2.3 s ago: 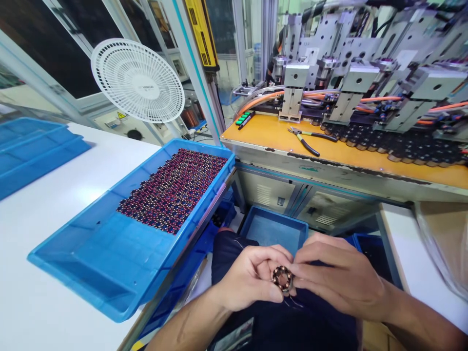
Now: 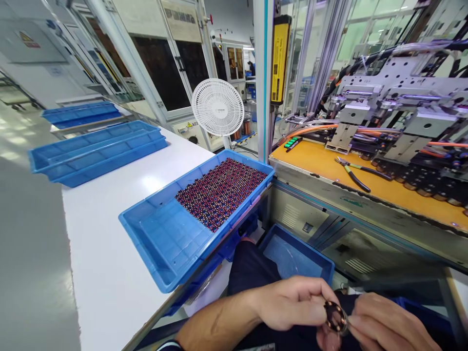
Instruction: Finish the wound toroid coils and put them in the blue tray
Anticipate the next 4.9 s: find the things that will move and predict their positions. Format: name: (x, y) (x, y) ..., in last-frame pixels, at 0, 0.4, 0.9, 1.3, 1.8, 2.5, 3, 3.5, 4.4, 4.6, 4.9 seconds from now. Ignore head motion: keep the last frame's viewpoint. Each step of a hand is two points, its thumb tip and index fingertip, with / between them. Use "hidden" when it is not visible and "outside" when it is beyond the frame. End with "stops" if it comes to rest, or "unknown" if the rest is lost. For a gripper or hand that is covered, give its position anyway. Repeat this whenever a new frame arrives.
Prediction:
copper-wound toroid coil: (335, 318) (331, 287) (332, 297) (332, 300) (325, 281) (326, 279) (339, 274) (332, 277) (330, 280) (326, 274) (302, 250)
left hand: (323, 317)/(335, 312) (328, 326)/(320, 291) (325, 306)/(330, 295) (310, 300)/(314, 279) (328, 298)/(324, 280) (326, 295)/(329, 282) (318, 279)/(316, 254) (341, 294)/(343, 270) (328, 292)/(338, 281) (321, 288)/(337, 286) (299, 262)/(311, 258)

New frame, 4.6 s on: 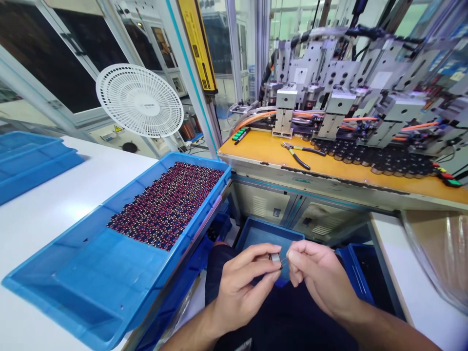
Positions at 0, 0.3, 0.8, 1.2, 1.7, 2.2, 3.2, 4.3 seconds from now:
copper-wound toroid coil: (276, 260) (250, 245) (232, 250) (240, 245) (251, 244) (249, 246) (248, 246) (252, 253)
green and black cutting pliers: (298, 153) (298, 153) (296, 160) (307, 214) (288, 281) (284, 277) (284, 277) (291, 284)
left hand: (274, 275)/(283, 269) (250, 258)/(257, 251) (234, 259)/(236, 253) (241, 255)/(244, 249) (251, 255)/(255, 248) (250, 258)/(255, 249) (249, 258)/(254, 250) (252, 265)/(238, 251)
right hand: (287, 254)/(288, 268) (298, 175)/(299, 175) (289, 170)/(298, 163) (308, 233)/(299, 209) (302, 309)/(279, 265) (300, 304)/(275, 264) (299, 303)/(272, 264) (311, 318)/(287, 270)

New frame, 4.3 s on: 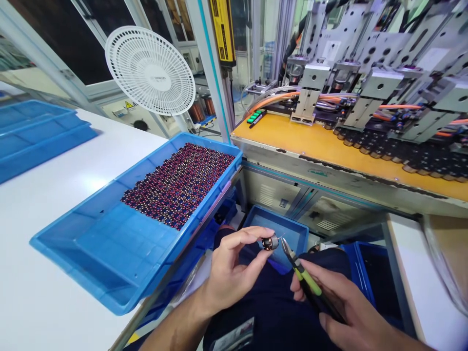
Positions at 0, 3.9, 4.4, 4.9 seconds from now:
green and black cutting pliers: (306, 278) hidden (296, 127) (296, 127)
right hand: (323, 314)/(305, 265) outside outside outside

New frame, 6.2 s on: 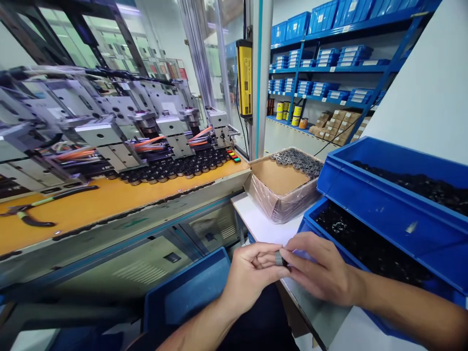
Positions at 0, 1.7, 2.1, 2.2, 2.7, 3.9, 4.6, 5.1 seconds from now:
silver metal ring core: (279, 258) (245, 259) (249, 252) (255, 255) (266, 256) (273, 267) (274, 259) (238, 219)
black plastic insulator cap: (284, 259) (250, 257) (253, 251) (260, 255) hidden hidden hidden hidden
black plastic insulator cap: hidden hidden hidden (290, 245) (272, 256) (273, 263) (275, 254) hidden
left hand: (290, 277)/(284, 250) (259, 276)/(253, 252) (258, 265)/(256, 243) (265, 270)/(263, 246) (276, 272)/(273, 246) (280, 275)/(277, 259) (270, 264)/(274, 247) (235, 223)/(234, 215)

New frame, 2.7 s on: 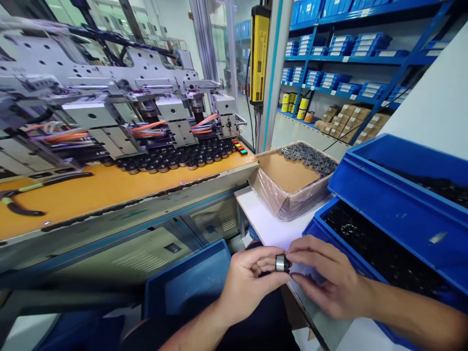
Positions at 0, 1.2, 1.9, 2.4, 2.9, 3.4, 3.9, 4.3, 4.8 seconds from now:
silver metal ring core: (280, 263) (289, 278) (291, 269) (248, 219) (180, 166) hidden hidden hidden hidden
left hand: (291, 282)/(288, 253) (296, 286)/(295, 269) (285, 273)/(290, 254) (244, 223)/(243, 214) (183, 169)/(182, 166) (217, 157)/(201, 137) (287, 158)/(283, 153) (287, 155)/(283, 153) (281, 219)/(280, 208)
right hand: (299, 272)/(289, 261) (303, 278)/(292, 272) (298, 272)/(292, 261) (315, 248)/(312, 228) (337, 238)/(330, 241) (337, 240)/(336, 246) (346, 239)/(338, 245) (345, 238)/(333, 242) (340, 225)/(335, 222)

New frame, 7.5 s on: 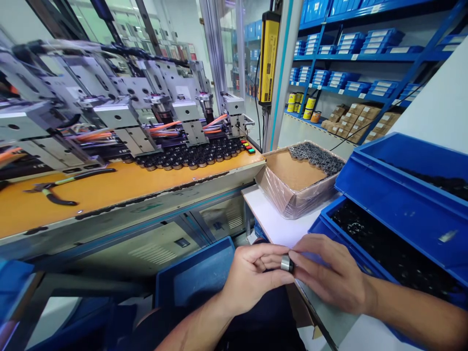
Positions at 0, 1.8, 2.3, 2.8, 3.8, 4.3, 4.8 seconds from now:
silver metal ring core: (285, 263) (257, 247) (293, 261) (291, 261) (298, 264) (301, 262) (204, 183)
black plastic insulator cap: (292, 266) (253, 247) hidden hidden hidden hidden hidden
left hand: (295, 285)/(292, 251) (271, 268)/(266, 240) (305, 286)/(301, 253) (304, 284)/(300, 252) (309, 283)/(302, 255) (302, 273)/(305, 251) (212, 189)/(210, 187)

